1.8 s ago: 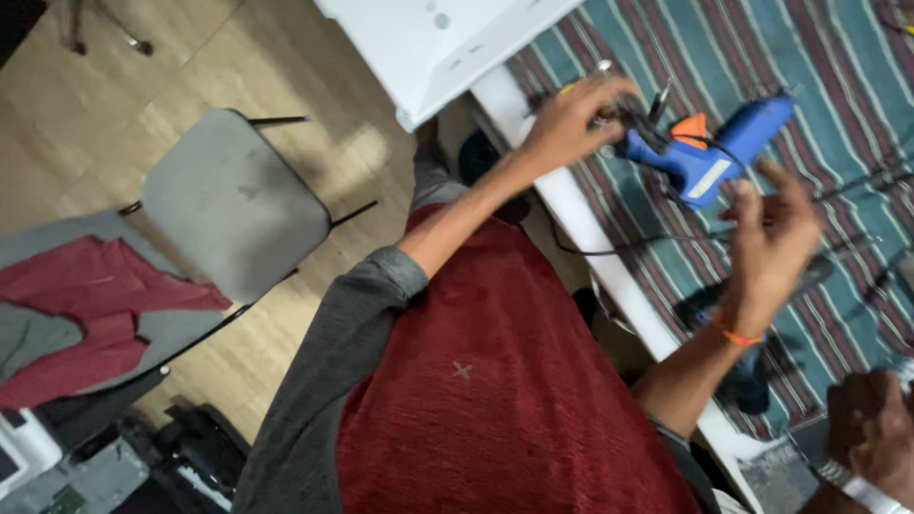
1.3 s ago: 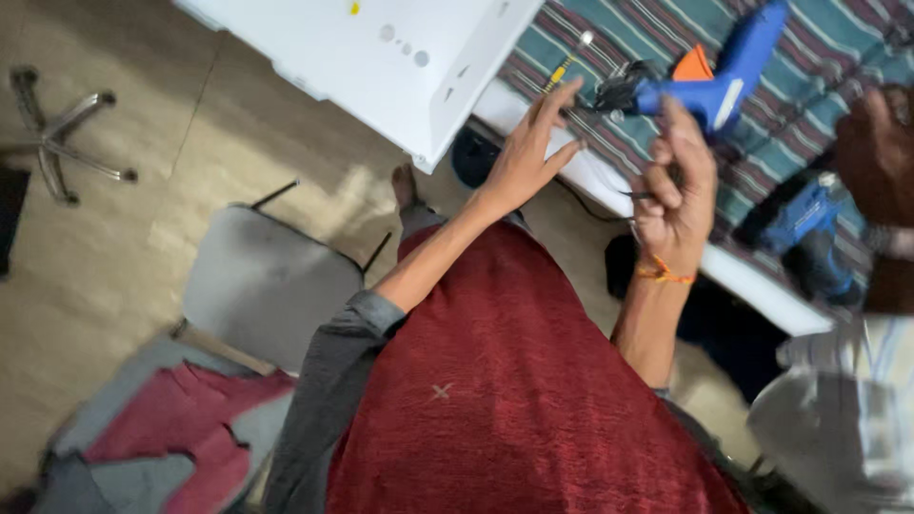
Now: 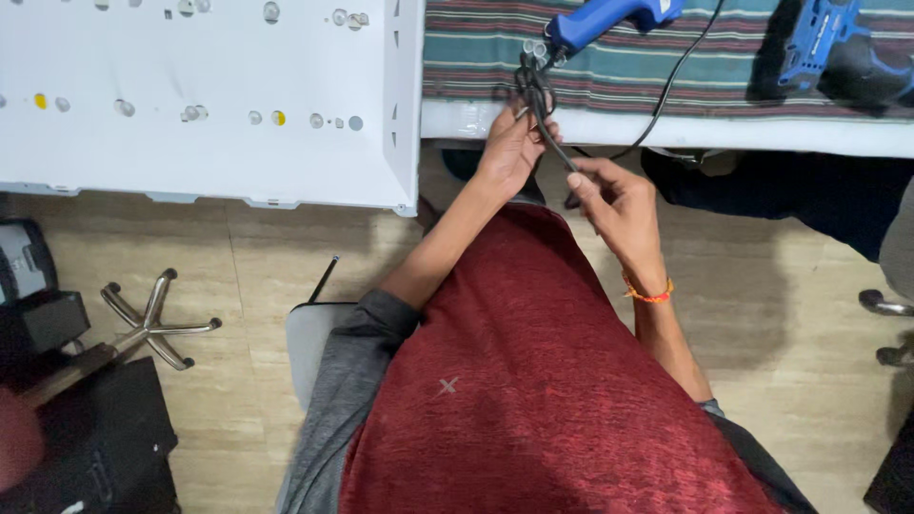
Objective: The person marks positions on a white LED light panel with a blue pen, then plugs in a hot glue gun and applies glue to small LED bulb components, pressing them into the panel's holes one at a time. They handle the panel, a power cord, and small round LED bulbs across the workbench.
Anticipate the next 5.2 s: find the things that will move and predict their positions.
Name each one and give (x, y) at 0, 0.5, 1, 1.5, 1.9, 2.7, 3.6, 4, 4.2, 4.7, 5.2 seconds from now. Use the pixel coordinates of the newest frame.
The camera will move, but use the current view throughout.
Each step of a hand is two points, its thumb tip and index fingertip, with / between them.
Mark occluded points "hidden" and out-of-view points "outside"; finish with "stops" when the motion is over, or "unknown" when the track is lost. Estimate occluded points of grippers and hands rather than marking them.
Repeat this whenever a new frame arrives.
black glue gun power cord: (537, 100) (556, 125) (524, 135) (533, 115) (561, 113) (529, 80) (554, 106) (573, 92) (562, 89) (512, 90) (465, 12)
left hand: (532, 101)/(541, 96) (550, 130)/(538, 121) (509, 134)/(523, 139) (502, 117)/(511, 115) (527, 78)/(547, 74) (518, 77)/(521, 80) (526, 103)/(537, 117) (542, 101)/(547, 98) (541, 97)/(547, 93) (483, 87)/(486, 89) (443, 1)/outside
right hand: (573, 174)/(573, 164) (563, 149)/(561, 165) (569, 130)/(554, 118) (628, 59)/(627, 69) (823, 11)/(787, 65) outside (594, 88)/(581, 83) (615, 81)/(613, 68) (598, 72)/(596, 53) (671, 38)/(668, 26) (797, 59)/(777, 58)

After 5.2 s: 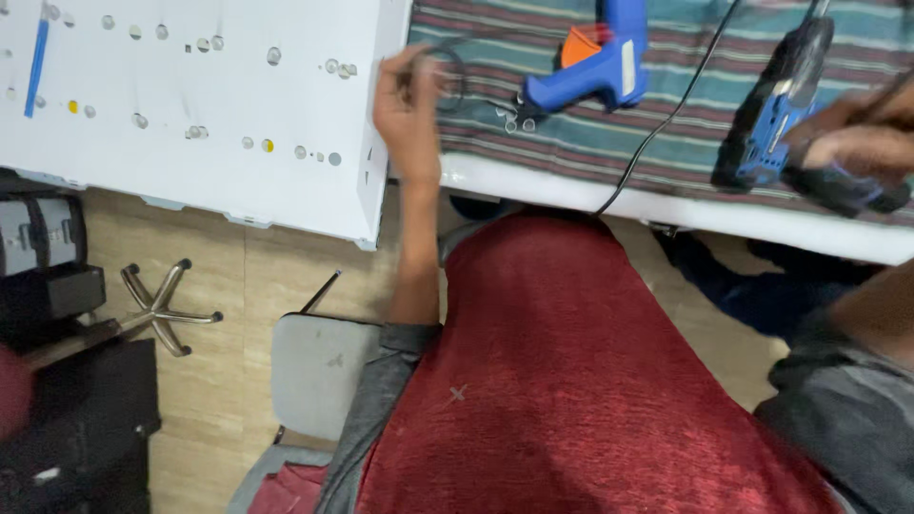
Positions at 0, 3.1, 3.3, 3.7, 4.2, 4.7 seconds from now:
blue hot glue gun: (611, 60) (611, 60) (611, 60) (611, 60) (607, 117) (492, 33)
black glue gun power cord: (446, 74) outside stops
left hand: (421, 63)/(416, 53) (472, 130)/(457, 112) (501, 121)/(490, 101) (530, 99)/(539, 37) (569, 155)/(547, 96) (486, 72)/(506, 94)

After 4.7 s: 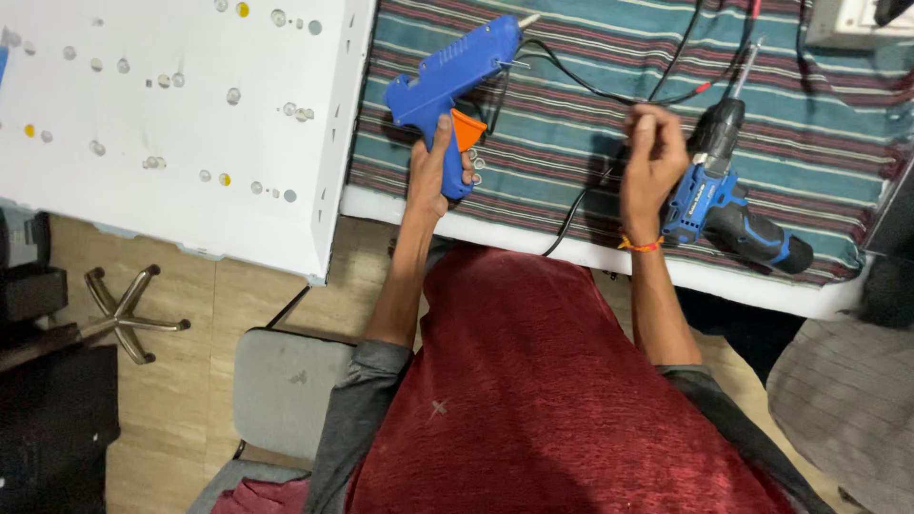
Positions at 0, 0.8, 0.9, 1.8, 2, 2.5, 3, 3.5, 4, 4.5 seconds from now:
blue hot glue gun: (444, 86) (413, 104) (413, 105) (414, 104) (413, 113) stops
left hand: (442, 118)/(463, 136) (427, 126)/(450, 138) (427, 127)/(450, 139) (444, 116)/(462, 124) (457, 130)/(473, 134) (424, 206)/(439, 198) (449, 257)/(457, 256) (398, 307)/(405, 305) (382, 318)/(393, 308) (351, 363)/(379, 338)
right hand: (647, 118)/(636, 113) (510, 148)/(503, 144) (511, 146)/(506, 142) (510, 135)/(506, 132) (513, 132)/(511, 131) (523, 131)/(522, 131) (530, 168)/(535, 152) (540, 163)/(539, 149) (546, 170)/(542, 157) (558, 180)/(555, 173)

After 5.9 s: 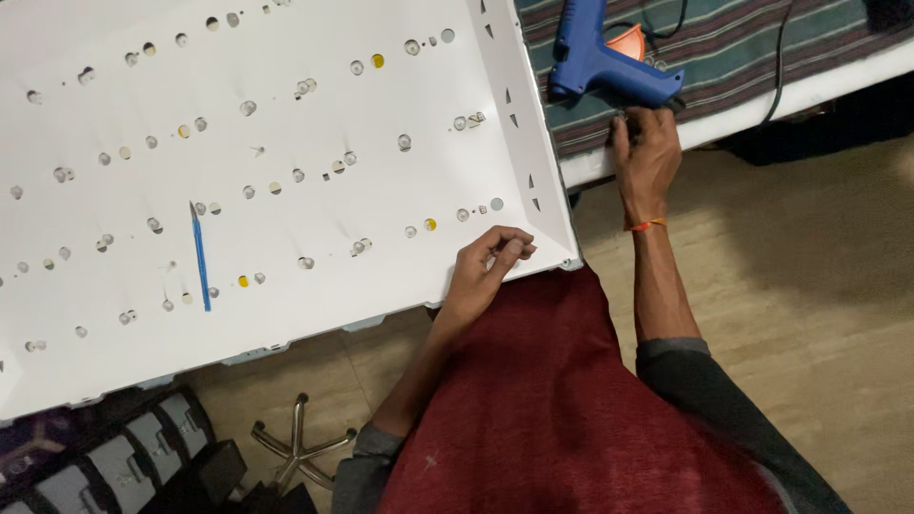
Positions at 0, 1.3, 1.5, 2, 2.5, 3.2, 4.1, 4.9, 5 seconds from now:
small round clear LED lens: hidden (451, 200) (460, 193) (459, 189) (452, 191) (450, 197) (453, 207) (457, 181) (463, 172)
left hand: (518, 242)/(528, 239) (452, 205)/(448, 184) (456, 207)/(453, 185) (455, 203)/(448, 184) (456, 199)/(443, 184) outside/(474, 489) outside (409, 180)/(422, 176) (434, 153)/(432, 143)
right hand: (617, 121)/(628, 112) (462, 206)/(455, 182) (469, 203)/(464, 177) (470, 200)/(465, 176) (467, 194)/(460, 180) (459, 197)/(456, 186) (460, 205)/(458, 194) (465, 185)/(458, 173) (470, 173)/(463, 160)

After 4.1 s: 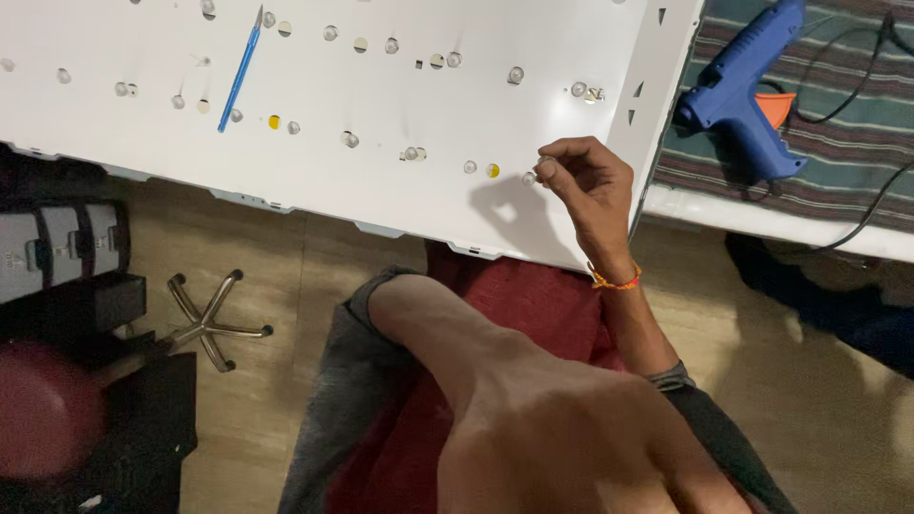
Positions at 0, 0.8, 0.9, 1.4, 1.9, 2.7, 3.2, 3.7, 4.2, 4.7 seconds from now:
blue hot glue gun: (737, 90) (737, 90) (737, 90) (737, 90) (733, 87) (842, 120) (732, 134) (754, 138) (827, 445) (831, 472)
small round clear LED lens: (544, 161) (561, 137) (568, 133) (536, 146) (523, 150) (525, 150) (498, 146) (499, 156) stops
left hand: outside (550, 102)/(557, 107) (557, 97)/(558, 87) (531, 139)/(547, 128) (516, 132)/(538, 133) (519, 130)/(541, 133) (490, 128)/(515, 130) (493, 135)/(516, 140) stops
right hand: (544, 164)/(546, 153) (558, 148)/(558, 133) (569, 140)/(569, 123) (547, 154)/(551, 135) (716, 133)/(765, 93) (778, 159)/(784, 88) (751, 189)/(682, 158) (777, 195)/(713, 174) (808, 409)/(765, 385) (789, 421)/(774, 400)

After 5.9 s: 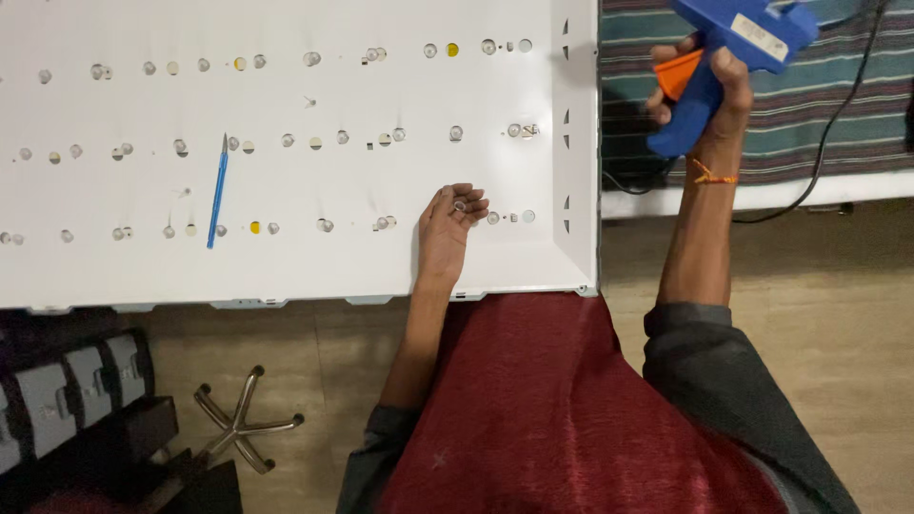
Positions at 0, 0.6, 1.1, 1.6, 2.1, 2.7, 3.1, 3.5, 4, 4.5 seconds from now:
blue hot glue gun: (728, 36) (694, 58) (694, 75) (689, 78) (686, 70) (683, 64) (683, 63) (691, 59) (687, 52) (689, 62)
right hand: (721, 61)/(688, 53) (688, 83)/(663, 77) (689, 86)/(662, 81) (679, 90)/(654, 82) (685, 83)/(653, 80) (691, 77)/(655, 78) (694, 75)/(657, 78) (659, 77)/(681, 66) (650, 76)/(676, 62) (698, 115)/(750, 72)

